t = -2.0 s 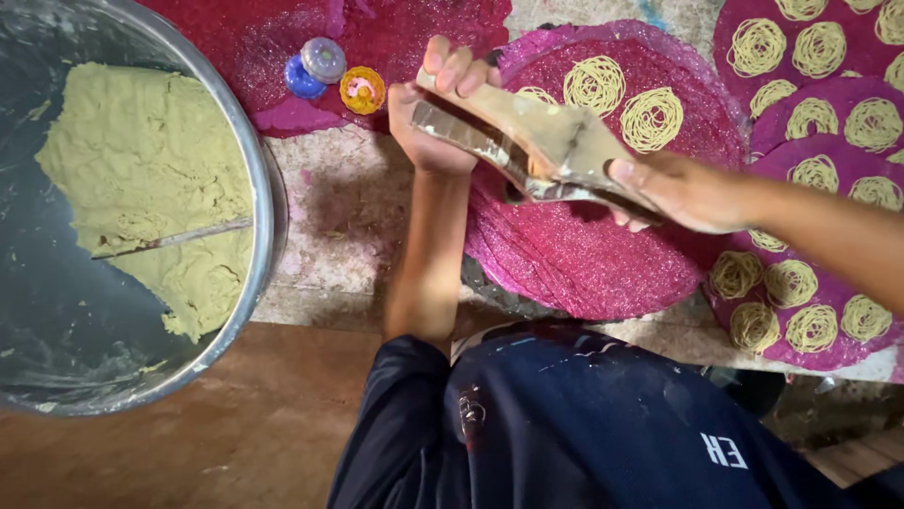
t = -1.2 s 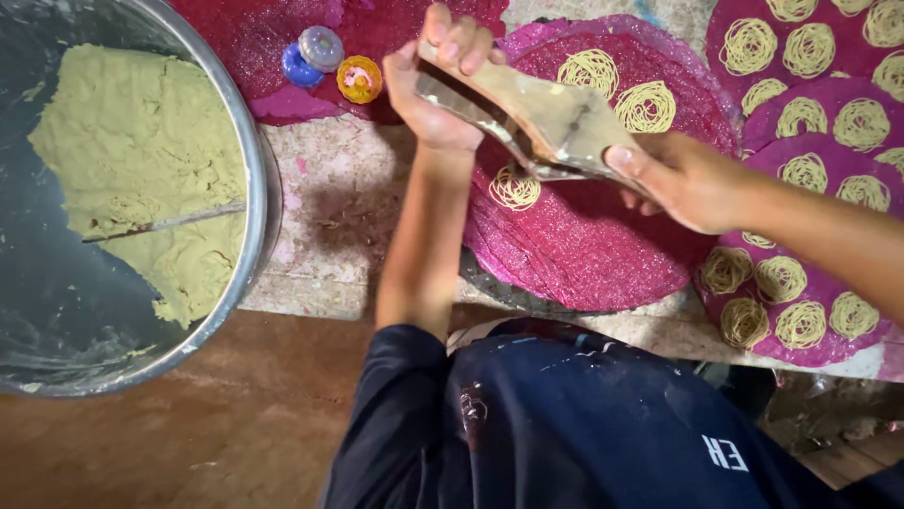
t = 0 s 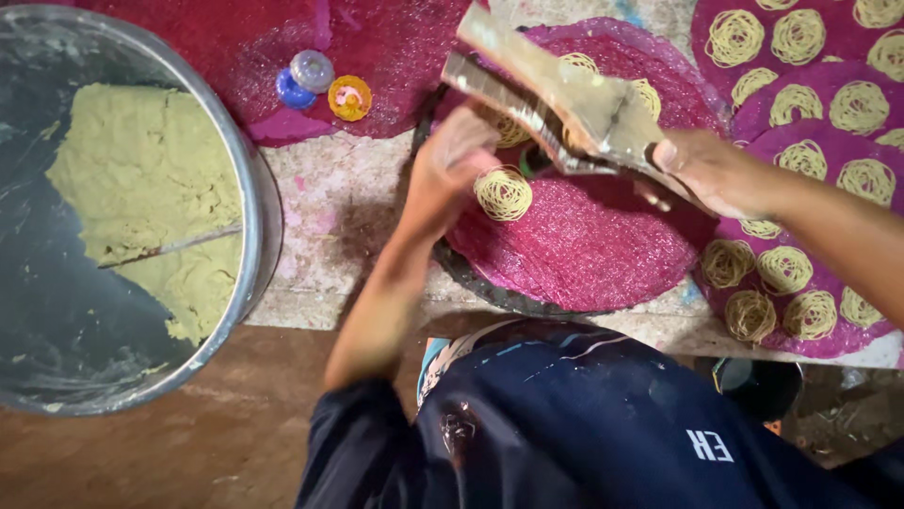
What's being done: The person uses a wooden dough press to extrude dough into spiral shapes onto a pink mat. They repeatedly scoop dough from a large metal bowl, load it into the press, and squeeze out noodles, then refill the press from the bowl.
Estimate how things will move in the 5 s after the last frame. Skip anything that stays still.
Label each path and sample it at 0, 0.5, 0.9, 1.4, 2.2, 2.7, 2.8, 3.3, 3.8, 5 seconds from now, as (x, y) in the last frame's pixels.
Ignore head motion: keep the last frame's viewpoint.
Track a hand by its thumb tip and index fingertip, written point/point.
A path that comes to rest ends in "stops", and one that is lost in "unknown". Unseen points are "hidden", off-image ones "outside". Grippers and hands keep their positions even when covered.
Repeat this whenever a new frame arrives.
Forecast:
wooden dough press: (586, 113) (583, 126) (587, 121) (599, 113) (606, 78) (696, 72) (697, 70) (586, 107) (493, 153) (510, 122)
round tray with pink mesh mat: (576, 173) (576, 173) (576, 173) (576, 173) (576, 173) (562, 193) (553, 184) (543, 184) (520, 227) (520, 227)
left hand: (475, 149)/(479, 106) (462, 40)/(490, 62) (465, 36)/(487, 55) (477, 35)/(499, 49) (521, 155)/(522, 112) (441, 239)/(408, 201) (421, 202)/(395, 168) (412, 115)/(396, 80) (376, 96)/(401, 116) (398, 65)/(413, 80)
right hand: (657, 151)/(641, 187) (648, 139)/(660, 184) (649, 133)/(664, 179) (669, 122)/(681, 170) (666, 104)/(652, 127) (766, 116)/(703, 158) (759, 110)/(701, 158) (649, 129)/(627, 181) (553, 155)/(564, 179) (571, 124)/(586, 145)

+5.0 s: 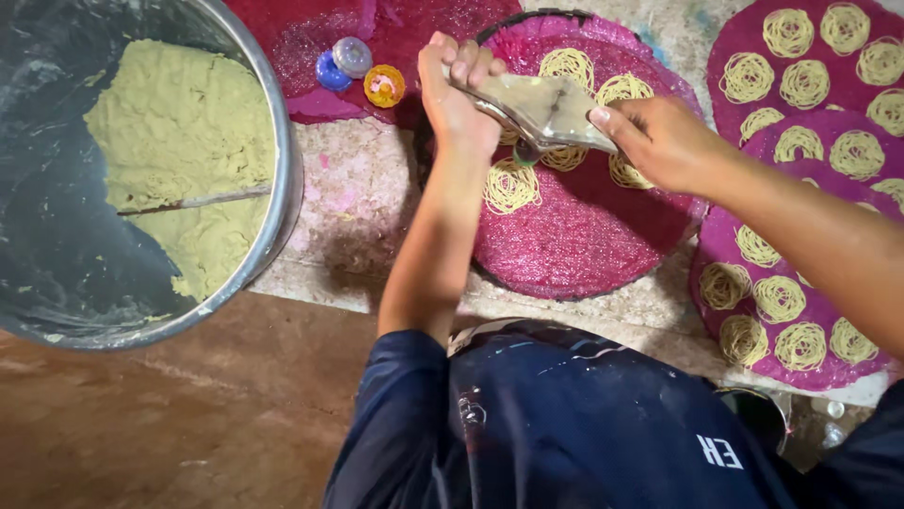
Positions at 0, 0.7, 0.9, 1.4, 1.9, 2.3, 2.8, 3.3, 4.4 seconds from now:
wooden dough press: (540, 112) (587, 88) (619, 103) (703, 139) (438, 329) (306, 482) (128, 300) outside outside
long metal dough knife: (195, 202) (195, 202) (195, 202) (195, 202) (195, 202) (195, 202) (195, 202) (99, 216) (177, 255)
left hand: (439, 48)/(451, 64) (468, 185)/(477, 170) (513, 217)/(529, 201) (486, 227)/(502, 205) (467, 326)/(471, 283) (324, 415)/(342, 387) (67, 355)/(115, 326) outside outside
right hand: (599, 116)/(611, 141) (642, 124)/(626, 157) (670, 158)/(630, 180) (737, 229)/(677, 232) (526, 351)/(527, 303) (376, 448)/(361, 402) (176, 173)/(125, 199) (121, 224)/(115, 206) (185, 255)/(151, 259)

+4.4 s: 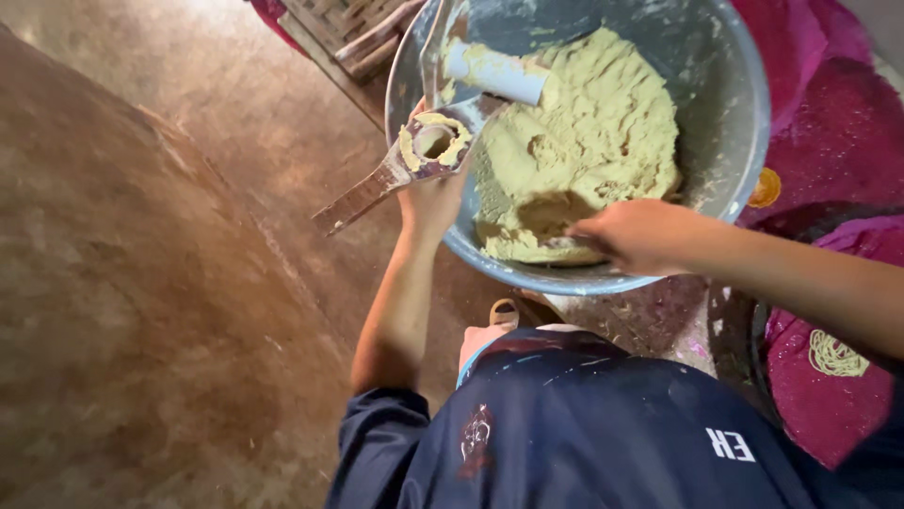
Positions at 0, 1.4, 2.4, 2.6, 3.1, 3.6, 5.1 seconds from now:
wooden dough press: (435, 127) (505, 125) (492, 58) (711, 201) (849, 477) outside (884, 353)
long metal dough knife: (576, 238) (593, 135) (624, 195) (684, 247) stops
left hand: (471, 146)/(437, 98) (532, 152)/(508, 94) (515, 128)/(519, 97) (632, 263)/(670, 226) (797, 470)/(824, 430) (808, 428)/(819, 354) (805, 227)/(836, 244)
right hand: (610, 253)/(565, 229) (644, 190)/(618, 150) (639, 211)/(630, 156) (855, 177)/(847, 70) outside outside/(882, 476) outside/(896, 448)

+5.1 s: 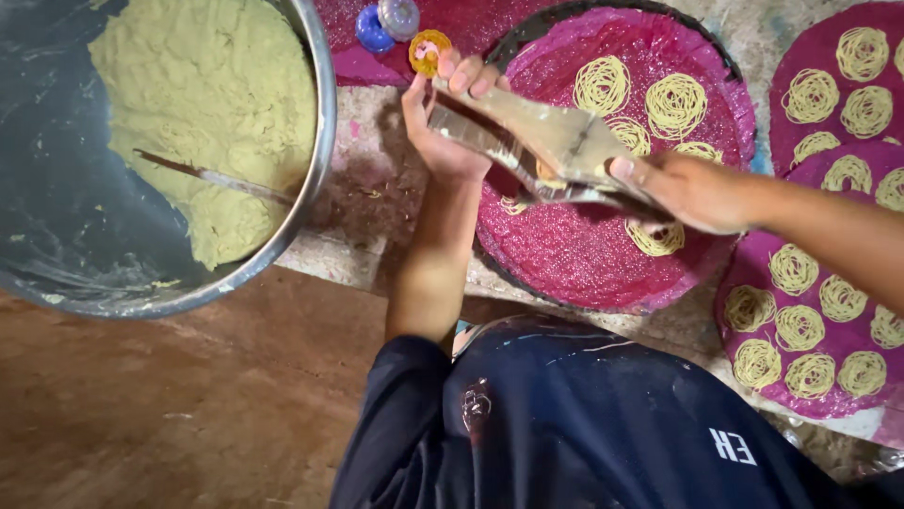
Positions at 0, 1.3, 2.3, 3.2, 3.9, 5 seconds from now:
wooden dough press: (551, 148) (549, 117) (589, 147) (612, 145) (610, 112) (607, 156)
left hand: (413, 71)/(441, 74) (473, 106)/(505, 113) (467, 60)/(501, 85) (486, 60)/(513, 82) (546, 167)/(556, 125) (508, 70)/(516, 100)
right hand: (613, 170)/(627, 215) (623, 145)/(615, 167) (652, 158)/(665, 204) (675, 157)/(687, 204) (679, 143)/(669, 155) (672, 170)/(685, 214)

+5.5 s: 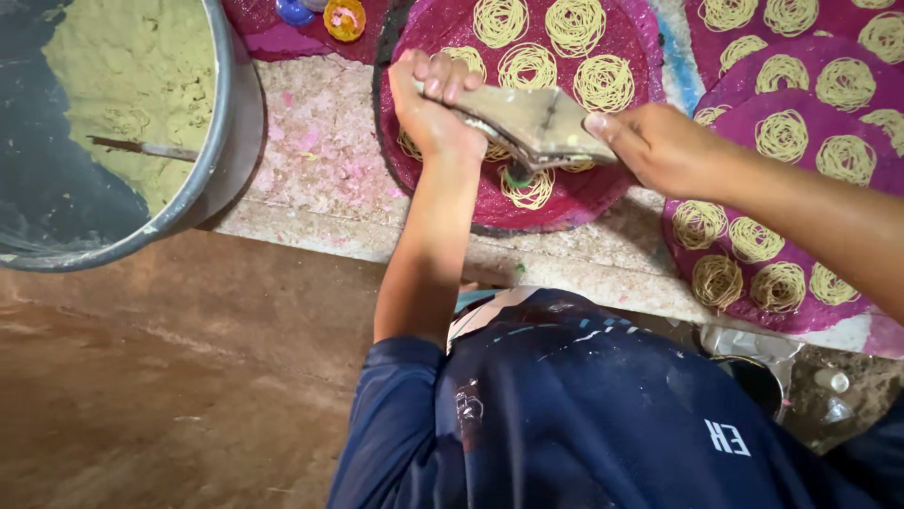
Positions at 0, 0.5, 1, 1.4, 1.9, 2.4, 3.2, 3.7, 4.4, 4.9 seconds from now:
wooden dough press: (530, 124) (547, 92) (561, 89) (502, 421) (415, 317) (240, 237) outside outside outside outside
long metal dough knife: (145, 148) (145, 148) (145, 148) (145, 148) (145, 148) (145, 148) outside outside outside outside
dough noodle spiral: (527, 187) (527, 187) (527, 187) (527, 187) (527, 187) (494, 188) (44, 79) outside outside hidden
left hand: (410, 53)/(423, 82) (416, 52)/(466, 51) (479, 198)/(480, 143) (556, 380)/(572, 354) (333, 346)/(344, 316) (291, 294)/(295, 275) (3, 190)/outside outside outside outside
right hand: (597, 121)/(630, 165) (615, 96)/(638, 128) (621, 149)/(609, 128) (587, 375)/(570, 332) (582, 272)/(582, 259) (489, 193)/(503, 139) (22, 58)/outside (63, 149)/(49, 120) (165, 167)/(174, 167) (46, 115)/(59, 125)

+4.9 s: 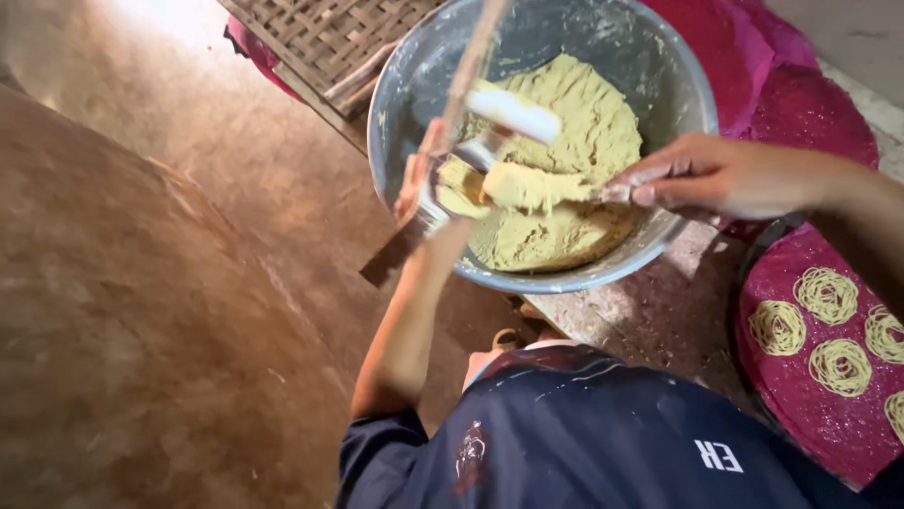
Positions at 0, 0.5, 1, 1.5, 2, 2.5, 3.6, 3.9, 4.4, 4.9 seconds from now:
wooden dough press: (452, 163) (518, 203) (504, 192) (467, 167) (460, 139) (437, 109) outside outside outside outside
round tray with pink mesh mat: (833, 339) (833, 339) (833, 339) (833, 339) (833, 339) (833, 339) (833, 339) (833, 339) (892, 354) outside
long metal dough knife: (614, 192) (643, 198) (654, 195) (641, 188) (582, 188) (585, 215) (544, 202) stops
left hand: (484, 183)/(443, 123) (536, 232)/(526, 184) (523, 223)/(518, 168) (506, 197)/(479, 143) (495, 171)/(436, 97) (470, 150)/(459, 123) outside (744, 348)/(709, 293) (761, 287)/(748, 234) (888, 295)/outside
right hand: (623, 198)/(594, 195) (604, 228)/(603, 221) (619, 218)/(617, 210) (633, 208)/(613, 192) (585, 211)/(562, 178) (581, 218)/(562, 176) outside outside outside outside

